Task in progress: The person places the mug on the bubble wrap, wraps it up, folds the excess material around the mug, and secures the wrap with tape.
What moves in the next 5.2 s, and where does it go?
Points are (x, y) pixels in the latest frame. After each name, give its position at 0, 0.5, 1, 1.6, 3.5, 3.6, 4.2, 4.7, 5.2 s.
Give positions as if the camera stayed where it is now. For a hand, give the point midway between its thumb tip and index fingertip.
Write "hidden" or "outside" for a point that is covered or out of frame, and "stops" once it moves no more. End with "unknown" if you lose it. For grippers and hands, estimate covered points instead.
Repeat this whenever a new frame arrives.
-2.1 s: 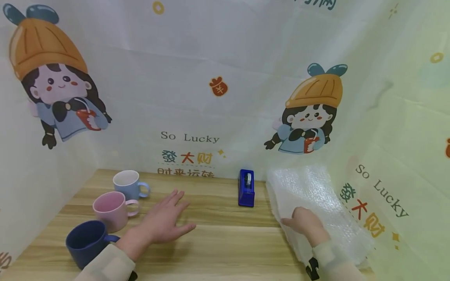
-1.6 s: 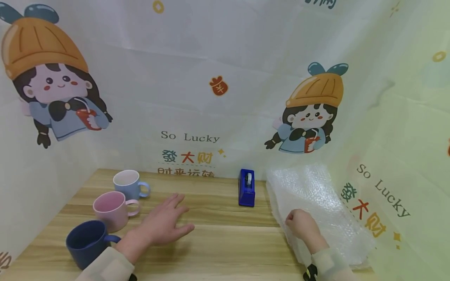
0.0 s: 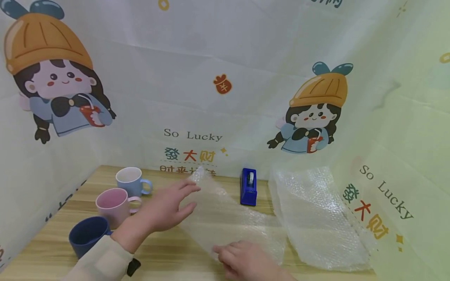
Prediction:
dark blue mug: (90, 236) (90, 236) (90, 236) (90, 236) hidden (97, 247) (135, 216) (196, 216) (213, 219)
clear bubble wrap sheet: (229, 221) (210, 237) (210, 239) (210, 237) (219, 241) stops
left hand: (195, 192) (181, 234) (181, 238) (184, 235) unknown
right hand: (219, 256) (210, 268) (233, 237) (234, 234) unknown

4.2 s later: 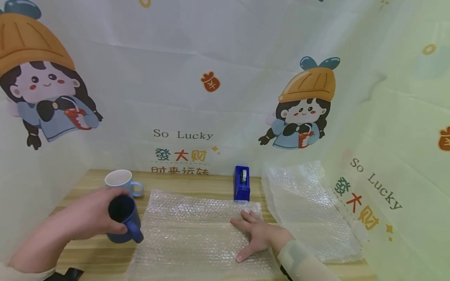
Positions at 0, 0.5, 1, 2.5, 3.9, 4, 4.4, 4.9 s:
dark blue mug: (124, 219) (186, 216) (204, 218) stops
clear bubble wrap sheet: (200, 237) (200, 237) (200, 237) (200, 237) (199, 251) (199, 251) (196, 253) (189, 254)
left hand: (130, 206) (187, 208) (203, 209) (206, 208) stops

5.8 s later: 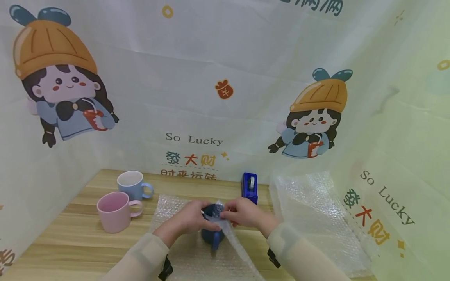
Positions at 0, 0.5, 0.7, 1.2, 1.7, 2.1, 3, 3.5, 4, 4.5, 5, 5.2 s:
clear bubble wrap sheet: (210, 252) (206, 251) (202, 248) (201, 245) (202, 246) (209, 250) (213, 247) (216, 245) (219, 246) stops
left hand: (215, 214) (206, 208) (188, 193) (173, 199) (179, 194) (204, 195) (205, 214) (204, 215) (209, 222) (208, 223) (207, 219) (207, 219)

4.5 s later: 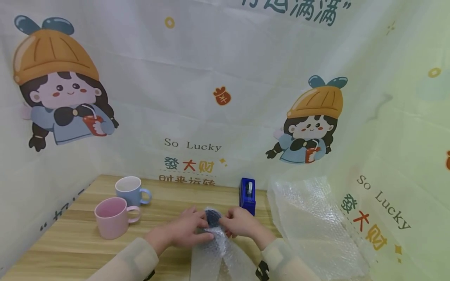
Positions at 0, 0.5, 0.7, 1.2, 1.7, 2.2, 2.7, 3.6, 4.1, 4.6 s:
clear bubble wrap sheet: (217, 250) (217, 250) (217, 251) (210, 255) (217, 249) (210, 241) stops
right hand: (217, 218) (217, 217) (216, 217) (206, 242) (192, 279) (197, 253) (204, 218) (210, 225) (210, 229) (209, 225)

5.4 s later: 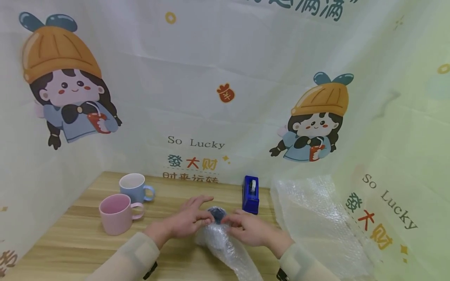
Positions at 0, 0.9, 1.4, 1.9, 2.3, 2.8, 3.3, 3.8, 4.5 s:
clear bubble wrap sheet: (220, 241) (217, 244) (216, 245) (215, 244) (215, 245) (215, 236) stops
right hand: (219, 221) (217, 222) (215, 230) (221, 242) (217, 273) (216, 237) (217, 215) (219, 213) (215, 224)

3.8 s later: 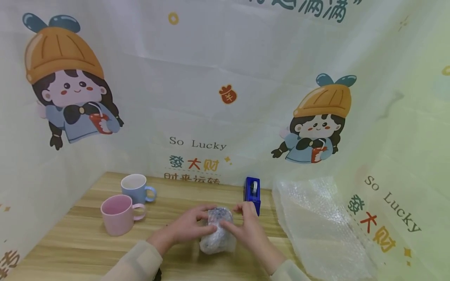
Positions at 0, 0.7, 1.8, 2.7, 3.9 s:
right hand: (220, 214) (217, 225) (218, 222) (252, 194) (251, 189)

